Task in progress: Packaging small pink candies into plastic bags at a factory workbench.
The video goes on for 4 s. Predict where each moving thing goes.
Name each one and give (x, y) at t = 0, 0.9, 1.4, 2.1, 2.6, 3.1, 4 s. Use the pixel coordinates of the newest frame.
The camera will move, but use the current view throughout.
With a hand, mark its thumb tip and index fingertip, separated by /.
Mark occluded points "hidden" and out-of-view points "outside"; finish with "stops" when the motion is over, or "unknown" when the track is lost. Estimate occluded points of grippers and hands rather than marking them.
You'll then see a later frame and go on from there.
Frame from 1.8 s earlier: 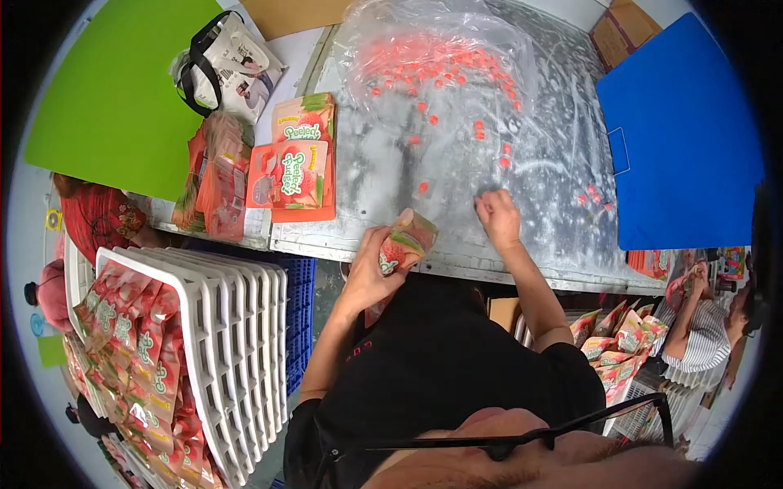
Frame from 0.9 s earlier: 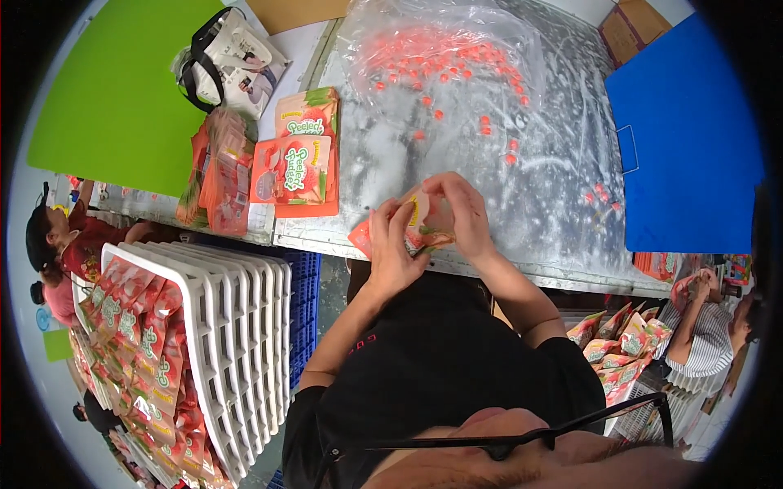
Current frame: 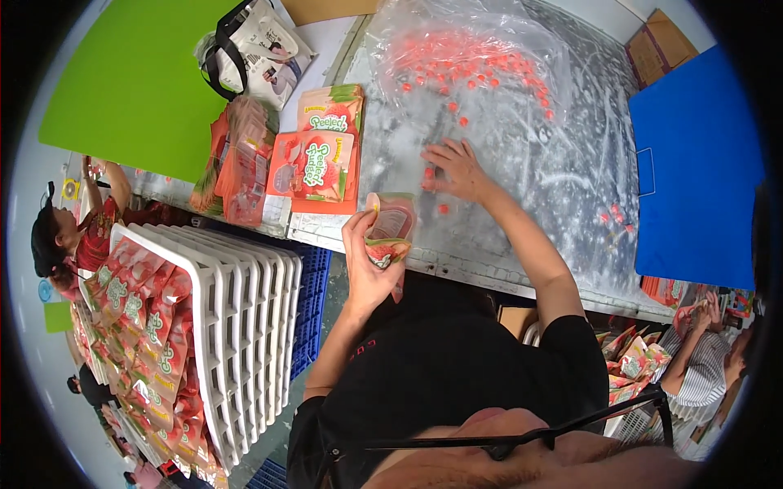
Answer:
red Peeled Fudge candy pouch: (389, 235) (379, 227) (397, 221) (400, 204) (382, 219) (386, 233) (374, 237)
handful of pink wrapped candies: (433, 181) (426, 208) (425, 201) hidden hidden hidden hidden
handful of pink wrapped candies: hidden hidden hidden hidden (450, 99) (478, 175) (477, 174)
left hand: (400, 251)/(374, 213) (390, 242)/(357, 207) (413, 245)/(390, 201) (415, 226)/(376, 191) (399, 235)/(358, 205) (403, 249)/(366, 216) (395, 254)/(354, 224)
right hand: (429, 188)/(423, 152) (412, 214)/(412, 209) (410, 203)/(413, 194) (446, 177)/(430, 169) (433, 109)/(435, 91) (512, 153)/(495, 143) (476, 128)/(475, 114)

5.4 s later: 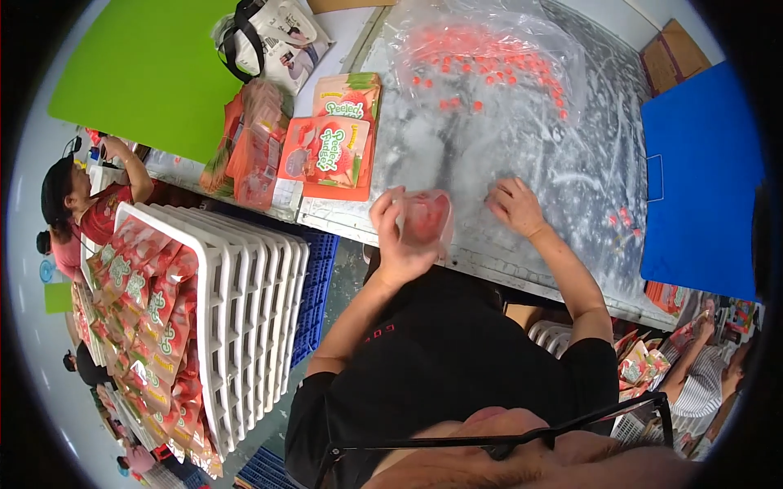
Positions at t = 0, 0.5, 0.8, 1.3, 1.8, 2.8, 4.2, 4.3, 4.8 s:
red Peeled Fudge candy pouch: (425, 224) (448, 199) (450, 197) (418, 214) (430, 222) (413, 220) (134, 311) (141, 294) (139, 287)
handful of pink wrapped candies: (502, 199) (483, 174) hidden hidden hidden hidden hidden hidden hidden
left hand: (437, 233)/(401, 197) (453, 225)/(419, 177) (456, 221)/(420, 171) (426, 233)/(403, 165) (413, 205)/(420, 194) (403, 201)/(408, 194) (148, 248)/(121, 234) (167, 241)/(147, 229) (168, 223)/(152, 214)
right hand: (489, 209)/(489, 192) (507, 149)/(485, 145) (492, 159)/(466, 156) (453, 242)/(448, 229) (448, 191)/(450, 186) (431, 191)/(427, 187) (407, 163)/(399, 169) (403, 167)/(397, 173) (409, 182)/(403, 187)

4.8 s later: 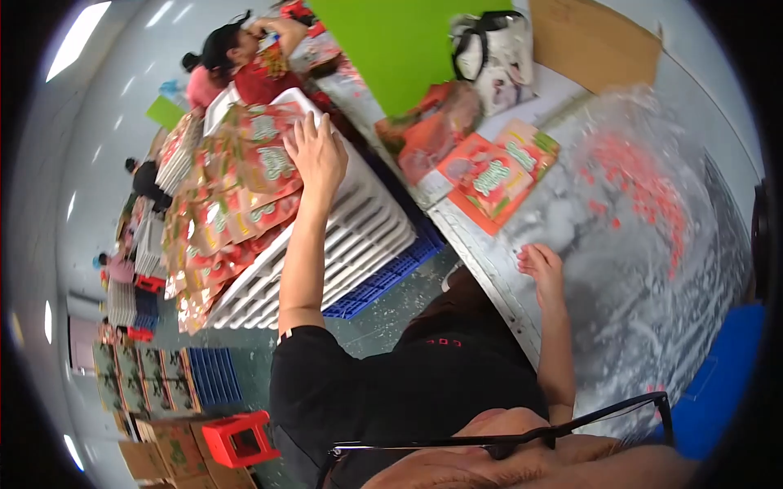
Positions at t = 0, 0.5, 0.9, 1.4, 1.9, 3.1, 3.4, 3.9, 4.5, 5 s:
red Peeled Fudge candy pouch: (485, 175) (486, 176) (508, 209) (516, 246) (534, 254) (483, 221) (487, 201) (483, 197) (472, 231) (481, 236)
red Peeled Fudge candy pouch: hidden hidden (498, 197) (525, 224) stops
handful of pink wrapped candies: hidden hidden hidden hidden hidden (617, 247) (584, 293) (569, 309) (569, 309) (557, 309)
left hand: (333, 133)/(325, 117) (500, 214)/(498, 197) (507, 240)/(496, 233) (524, 239)/(519, 241) (534, 263)/(549, 233) (481, 200)/(493, 207) (489, 179)/(498, 177) (482, 178)/(494, 172) (470, 217)/(490, 208) (482, 240)/(508, 217)
right hand: (531, 246)/(524, 247) (548, 263)/(539, 264) (518, 254)/(518, 240) (506, 268)/(520, 247) (515, 274)/(518, 255) (607, 240)/(614, 220) (566, 293)/(582, 267) (611, 325)/(614, 306) (581, 330)/(605, 315) (546, 306)/(566, 280)

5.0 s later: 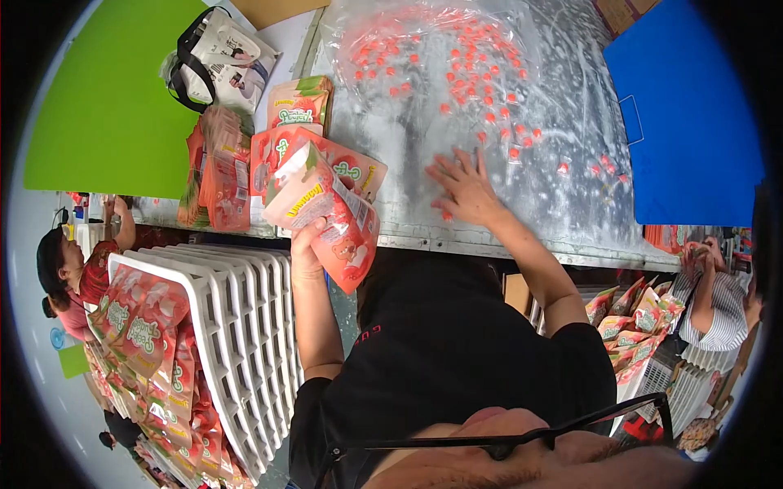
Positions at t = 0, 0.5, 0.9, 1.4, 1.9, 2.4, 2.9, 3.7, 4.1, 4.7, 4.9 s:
red Peeled Fudge candy pouch: (324, 215) (327, 223) (328, 224) (394, 201) (408, 189) (410, 186) (386, 187) (376, 199) (370, 199) (358, 200) (363, 200)
handful of pink wrapped candies: (450, 193) (453, 192) (447, 197) (474, 169) (446, 166) hidden hidden hidden hidden hidden hidden
handful of pink wrapped candies: hidden hidden hidden hidden hidden hidden hidden (457, 176) (450, 173) (439, 177) (430, 183)
left hand: (320, 223)/(328, 178) (327, 231)/(334, 186) (327, 235)/(322, 200) (396, 230)/(382, 179) (411, 210)/(396, 168) (418, 207)/(395, 166) (407, 204)/(366, 168) (399, 214)/(356, 186) (392, 218)/(344, 187) stops
right hand: (438, 201)/(433, 166) (472, 171)/(465, 152) (439, 213)/(434, 173) (454, 166)/(458, 164) (451, 143)/(438, 142) (438, 153)/(439, 140) (472, 128)/(482, 105) (522, 146)/(521, 137) (447, 185)/(450, 157) (444, 179)/(440, 147) (420, 196)/(411, 174)

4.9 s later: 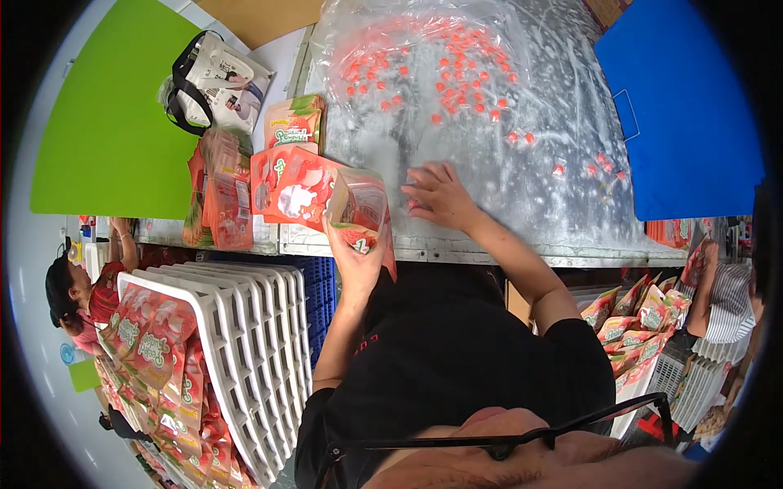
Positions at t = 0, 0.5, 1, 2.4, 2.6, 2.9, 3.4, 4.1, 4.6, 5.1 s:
red Peeled Fudge candy pouch: (360, 215) (394, 209) (398, 211) (379, 225) (379, 225) (382, 224) (373, 223) (361, 223) (393, 250) (411, 209)
handful of pink wrapped candies: (425, 196) (443, 185) hidden hidden hidden hidden hidden hidden hidden hidden
handful of pink wrapped candies: hidden hidden hidden (437, 172) (436, 173) (436, 173) (432, 169) (432, 169) (440, 192) (428, 191)
left hand: (383, 230)/(339, 207) (399, 230)/(378, 190) (418, 226)/(389, 184) (394, 244)/(352, 208) (394, 239)/(355, 211) (395, 243)/(354, 209) (388, 243)/(344, 211) (384, 244)/(339, 215) (406, 249)/(369, 214) (434, 228)/(378, 189)
right hand: (417, 208)/(407, 188) (434, 189)/(426, 176) (389, 197)/(395, 182) (455, 184)/(453, 158) (465, 175)/(466, 158) (471, 166)/(470, 154) (454, 183)/(443, 168) (440, 166)/(432, 144) (430, 199)/(427, 188) (440, 153)/(426, 156)

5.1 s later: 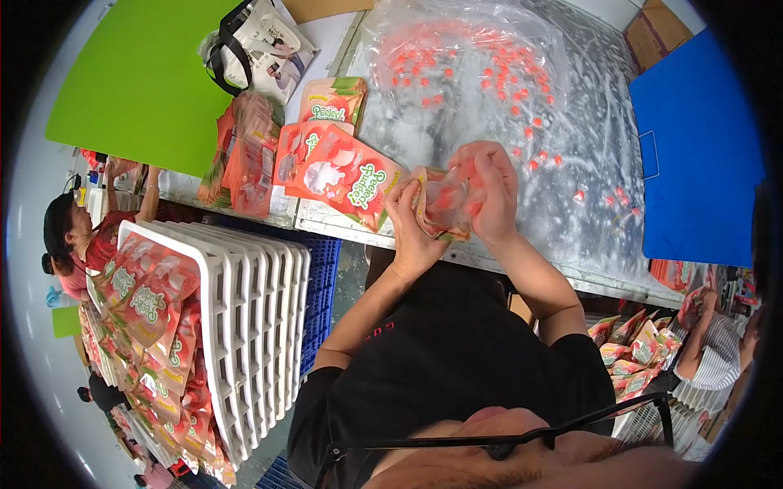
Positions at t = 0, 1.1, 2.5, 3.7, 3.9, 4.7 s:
red Peeled Fudge candy pouch: (442, 205) (434, 224) (398, 221) (394, 219) (392, 217) (321, 200)
left hand: (458, 227)/(415, 179) (413, 216)/(419, 200) (376, 200)/(373, 185) (369, 201)/(365, 193) (363, 199)/(368, 191) (261, 220)/(281, 194)
right hand: (487, 155)/(472, 155) (455, 207)/(455, 192) (406, 177)/(400, 168) (403, 177)/(396, 168) (400, 174)/(394, 169) (342, 147)/(345, 151)

